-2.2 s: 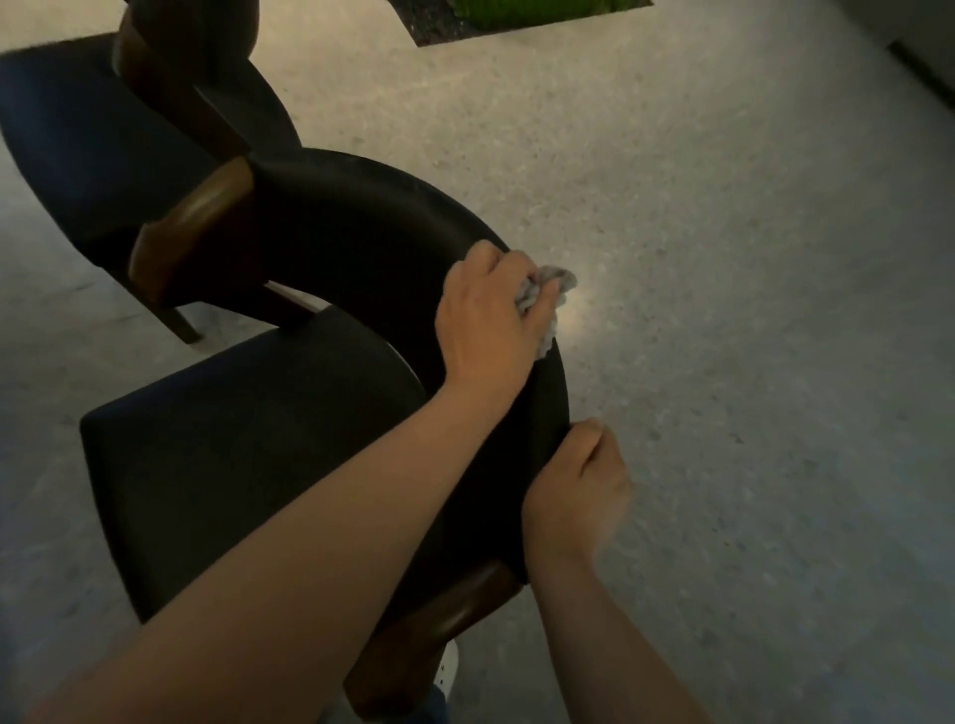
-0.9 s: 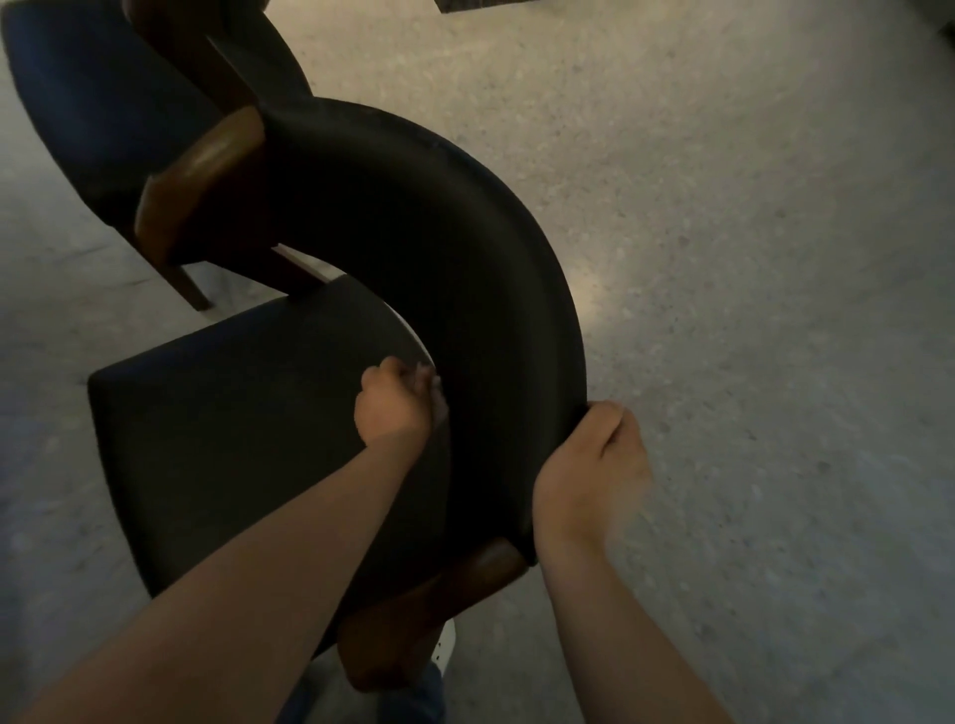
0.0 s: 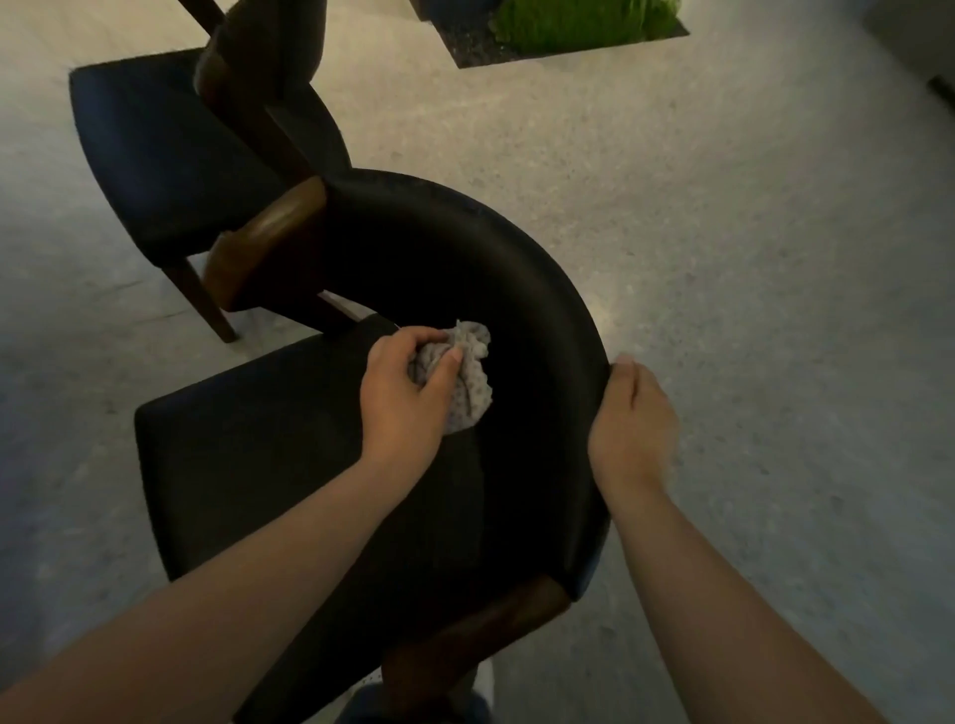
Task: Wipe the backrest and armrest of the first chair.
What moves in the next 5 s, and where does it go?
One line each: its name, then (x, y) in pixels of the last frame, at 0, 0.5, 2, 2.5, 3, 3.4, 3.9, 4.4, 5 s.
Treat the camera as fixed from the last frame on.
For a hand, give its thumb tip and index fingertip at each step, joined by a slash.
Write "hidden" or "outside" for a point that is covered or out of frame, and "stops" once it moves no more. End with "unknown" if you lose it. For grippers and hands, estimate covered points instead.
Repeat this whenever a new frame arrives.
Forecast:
crumpled gray cleaning cloth: (457, 375) (553, 298) (472, 389) (470, 397) (537, 303) (553, 272) (522, 277) (464, 344) (454, 364)
left hand: (452, 355)/(446, 334) (567, 286)/(545, 261) (466, 377)/(470, 380) (470, 384)/(473, 386) (532, 288)/(528, 291) (556, 258)/(540, 265) (521, 263)/(512, 272) (461, 333)/(465, 336) (446, 345)/(446, 349)
right hand: (628, 357)/(602, 382) (624, 367)/(602, 399) (621, 366)/(600, 402) (623, 366)/(598, 398) (624, 367)/(601, 398) (621, 368)/(602, 400) (621, 367)/(600, 400) (619, 366)/(600, 398) (611, 355)/(588, 384)

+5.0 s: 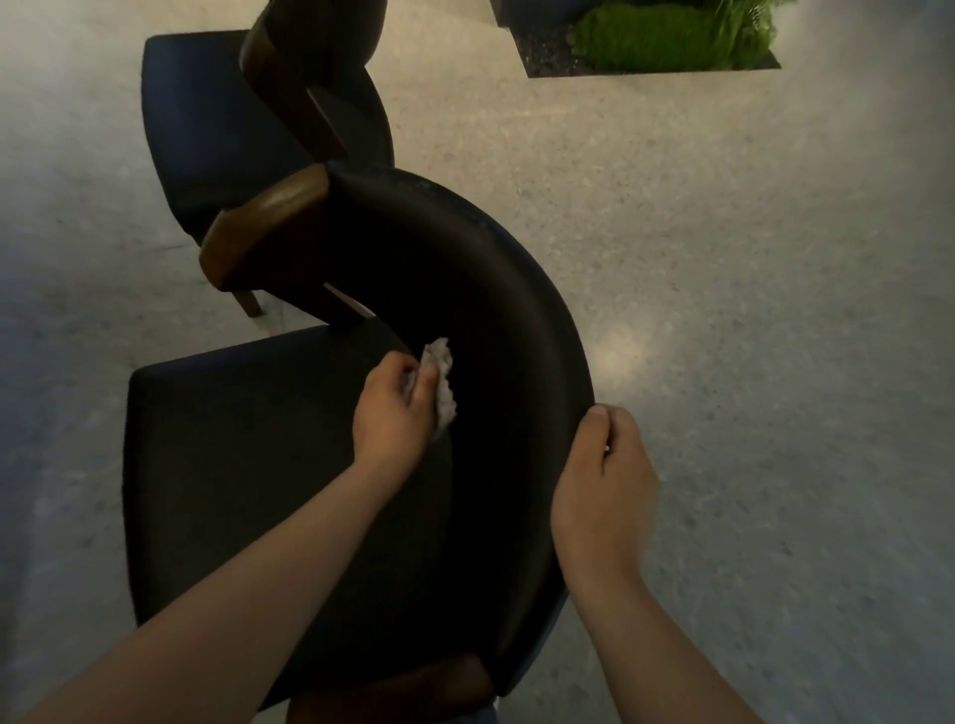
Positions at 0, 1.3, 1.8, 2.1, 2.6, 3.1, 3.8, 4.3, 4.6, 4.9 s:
crumpled gray cleaning cloth: (434, 385) (526, 251) (428, 384) (461, 341) (416, 416) (481, 226) (442, 281) (437, 289) (420, 308) (435, 314)
left hand: (429, 364)/(429, 368) (540, 233)/(516, 230) (421, 366)/(419, 375) (457, 325)/(462, 329) (410, 398)/(410, 409) (477, 199)/(461, 201) (438, 264)/(429, 270) (429, 275)/(428, 280) (411, 294)/(413, 299) (426, 302)/(432, 301)
right hand: (600, 411)/(568, 440) (611, 362)/(580, 398) (610, 358)/(574, 396) (606, 358)/(574, 398) (605, 358)/(577, 401) (605, 361)/(575, 398) (600, 357)/(577, 395) (597, 354)/(572, 391) (561, 261)/(540, 291) (553, 254)/(540, 302)

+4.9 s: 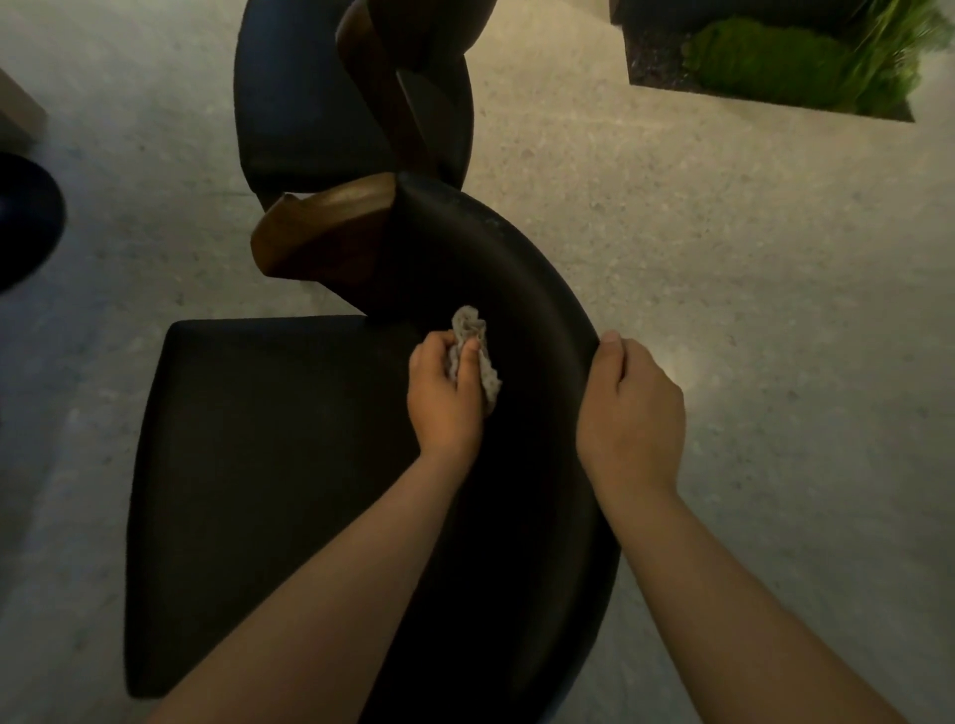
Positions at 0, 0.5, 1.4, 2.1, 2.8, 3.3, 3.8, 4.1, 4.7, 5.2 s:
crumpled gray cleaning cloth: (473, 354) (465, 366) (514, 271) (492, 269) (476, 292) (458, 353) (427, 383) (520, 248) (457, 266) (451, 307)
left hand: (467, 339)/(473, 340) (460, 349)/(464, 351) (512, 247)/(502, 250) (488, 254)/(482, 259) (471, 277)/(466, 282) (448, 336)/(449, 339) (419, 369)/(417, 377) (522, 221)/(509, 225) (449, 249)/(448, 260) (443, 290)/(445, 296)

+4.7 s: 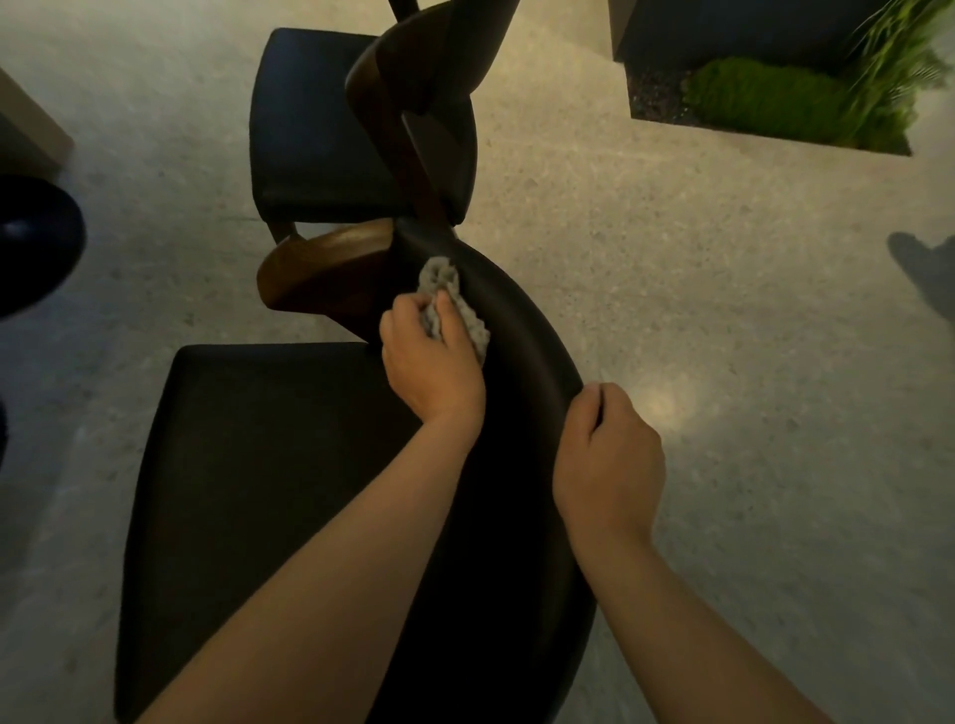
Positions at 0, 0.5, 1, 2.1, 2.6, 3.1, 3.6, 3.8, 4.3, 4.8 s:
crumpled gray cleaning cloth: (449, 307) (444, 344) (451, 380) (420, 364) (480, 258) (444, 271) (417, 330) (413, 358) (409, 322) (468, 242)
left hand: (442, 292)/(441, 301) (436, 329)/(438, 334) (446, 361)/(452, 363) (411, 342)/(416, 349) (482, 239)/(466, 242) (441, 260)/(431, 268) (411, 319)/(413, 325) (407, 346)/(413, 348) (402, 301)/(395, 296) (494, 243)/(472, 213)
right hand: (595, 387)/(572, 422) (594, 387)/(569, 427) (598, 388)/(572, 423) (584, 326)/(566, 348) (560, 320)/(550, 354) stops

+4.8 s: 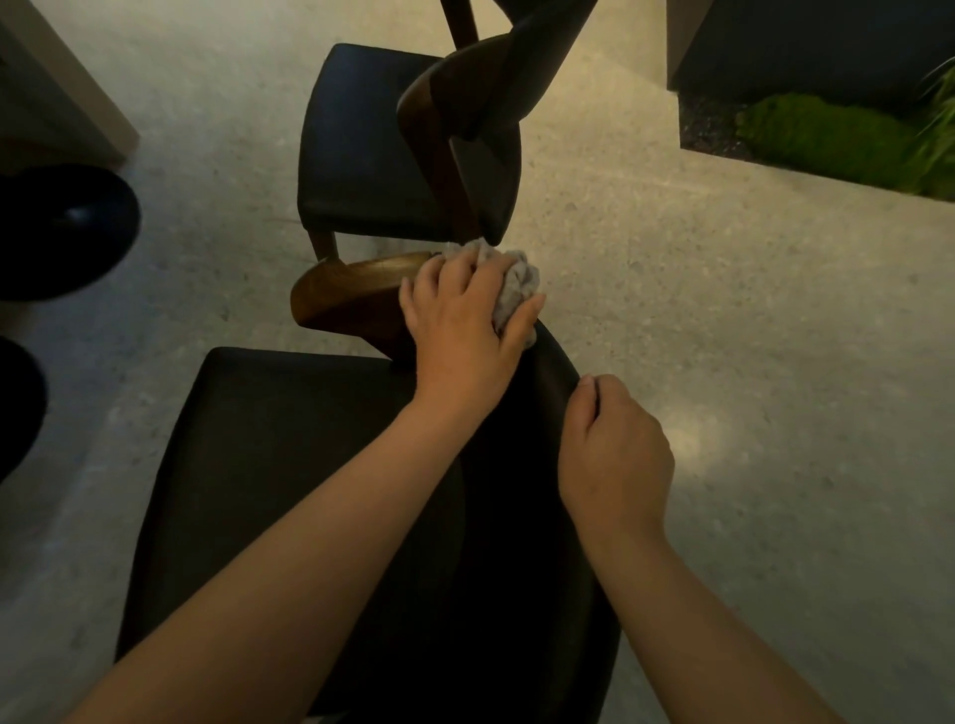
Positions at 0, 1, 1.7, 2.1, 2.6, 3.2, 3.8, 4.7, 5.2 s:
crumpled gray cleaning cloth: (503, 288) (426, 304) (439, 318) (431, 403) (426, 397) (414, 267) (302, 319) (340, 355) (317, 381)
left hand: (531, 293)/(510, 258) (448, 287)/(421, 282) (429, 295)/(426, 299) (432, 398)/(414, 382) (423, 387)/(423, 383) (427, 258)/(412, 251) (281, 301)/(286, 313) (330, 337)/(325, 336) (318, 355)/(305, 342)
right hand: (592, 380)/(576, 413) (590, 381)/(575, 416) (589, 381)/(571, 414) (590, 382)/(576, 405) (590, 380)/(576, 402) (560, 324)/(549, 342) (520, 324)/(538, 342) (515, 330)/(545, 340) (521, 336)/(546, 315)

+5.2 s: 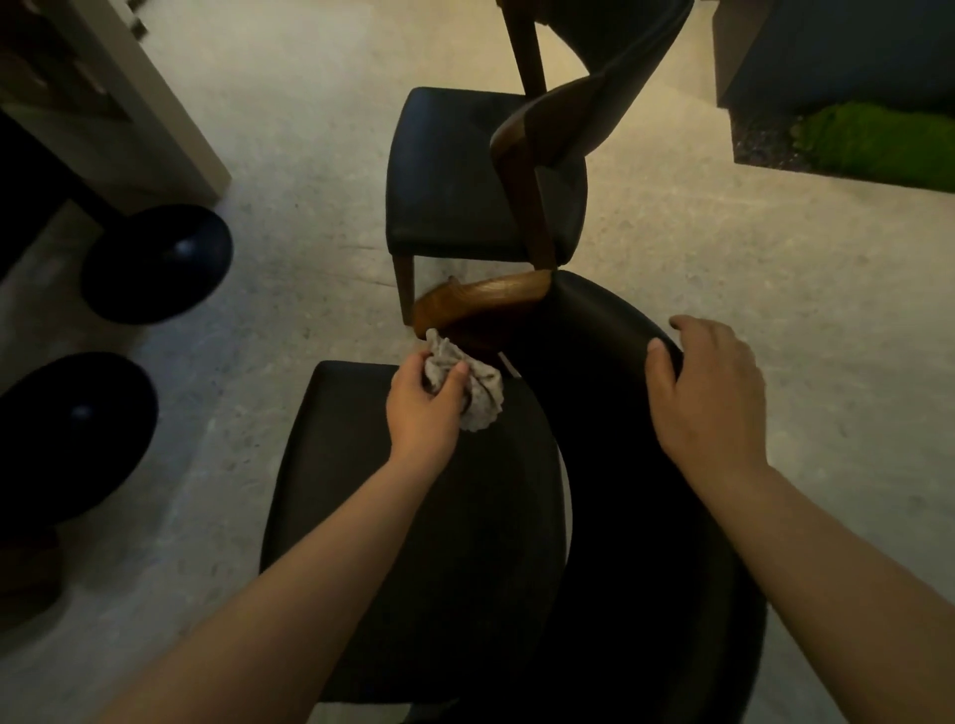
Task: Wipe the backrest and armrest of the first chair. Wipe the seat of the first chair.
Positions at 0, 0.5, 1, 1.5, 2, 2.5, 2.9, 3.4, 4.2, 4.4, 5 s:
crumpled gray cleaning cloth: (464, 382) (492, 465) (586, 549) (432, 489) (325, 469) (433, 464) (467, 480) (454, 467) (496, 426) (499, 420) (520, 388)
left hand: (462, 360)/(458, 348) (482, 417)/(472, 395) (540, 505)/(568, 472) (406, 459)/(413, 439) (290, 447)/(320, 433) (314, 445)/(328, 429) (365, 490)/(373, 472) (357, 478)/(361, 458) (397, 483)/(387, 418) stops
right hand: (654, 341)/(669, 322) (660, 476)/(659, 408) (642, 564)/(668, 430) (432, 512)/(474, 405) (298, 465)/(353, 412) (441, 455)/(461, 424) (465, 466)/(478, 454) (420, 469)/(449, 442) (488, 408)/(512, 397) (481, 429)/(503, 406) (511, 391)/(521, 374)

